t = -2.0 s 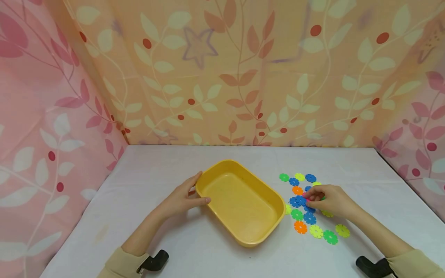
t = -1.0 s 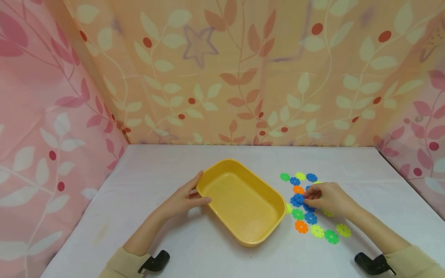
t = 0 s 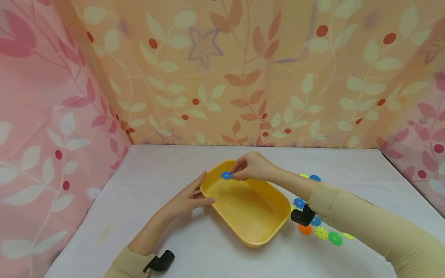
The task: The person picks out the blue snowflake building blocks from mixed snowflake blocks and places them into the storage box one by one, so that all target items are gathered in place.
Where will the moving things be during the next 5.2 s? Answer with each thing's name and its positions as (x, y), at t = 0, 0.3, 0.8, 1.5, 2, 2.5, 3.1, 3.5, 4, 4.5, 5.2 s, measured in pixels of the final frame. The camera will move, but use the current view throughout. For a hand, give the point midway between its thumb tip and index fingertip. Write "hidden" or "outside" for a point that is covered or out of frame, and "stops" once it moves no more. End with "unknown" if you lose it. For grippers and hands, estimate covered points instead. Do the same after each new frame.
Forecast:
blue snowflake block: (226, 176) (217, 181) (216, 191) stops
right hand: (230, 178) (222, 182) (218, 190) (218, 192) (219, 190) (253, 167) (314, 188) (316, 194) (312, 194) stops

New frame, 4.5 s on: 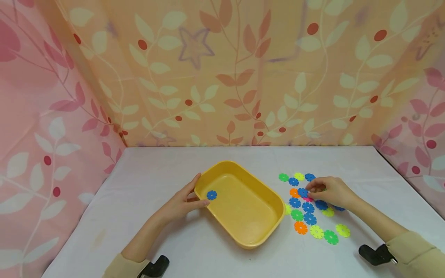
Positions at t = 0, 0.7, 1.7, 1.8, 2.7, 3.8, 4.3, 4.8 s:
blue snowflake block: (303, 192) (304, 190) (301, 189) (301, 190) (283, 175) (219, 180) (218, 181) (222, 190)
right hand: (307, 195) (307, 194) (305, 193) (304, 194) (288, 178) (222, 181) (223, 183) (225, 190)

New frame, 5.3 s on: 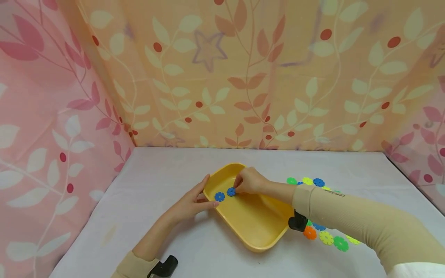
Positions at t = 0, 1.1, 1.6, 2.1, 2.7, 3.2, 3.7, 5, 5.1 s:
right hand: (234, 191) (239, 186) (282, 176) (316, 200) (322, 214) (320, 214) stops

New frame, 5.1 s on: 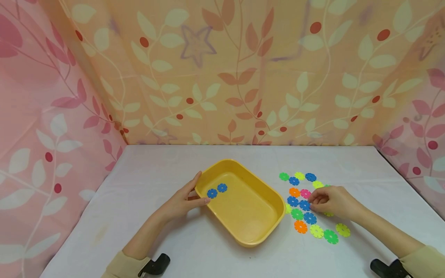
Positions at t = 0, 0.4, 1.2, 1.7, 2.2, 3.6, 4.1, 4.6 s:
blue snowflake block: (305, 205) (305, 205) (295, 192) (248, 176) (229, 175) (229, 184) stops
right hand: (310, 208) (310, 208) (300, 196) (253, 180) (232, 178) (232, 184) (233, 185) (226, 191)

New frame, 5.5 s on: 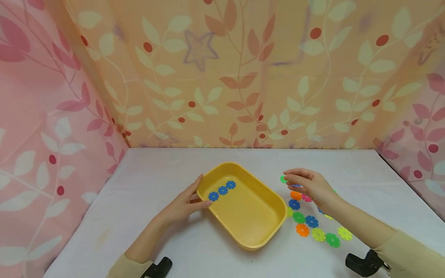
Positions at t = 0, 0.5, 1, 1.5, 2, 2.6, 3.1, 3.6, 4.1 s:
blue snowflake block: (294, 205) (294, 205) (295, 204) (295, 203) (296, 202) (291, 194) (291, 193) (278, 183) (231, 195)
right hand: (286, 175) (302, 203) (299, 207) (299, 206) (300, 204) (295, 196) (295, 193) (283, 183) (235, 194)

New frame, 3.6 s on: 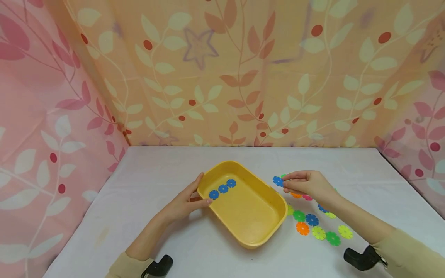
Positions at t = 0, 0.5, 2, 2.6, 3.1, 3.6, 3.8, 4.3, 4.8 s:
blue snowflake block: (278, 181) (231, 193) (220, 206) stops
right hand: (283, 182) (235, 193) (224, 203) (263, 180) (307, 191) (321, 208) (317, 207) stops

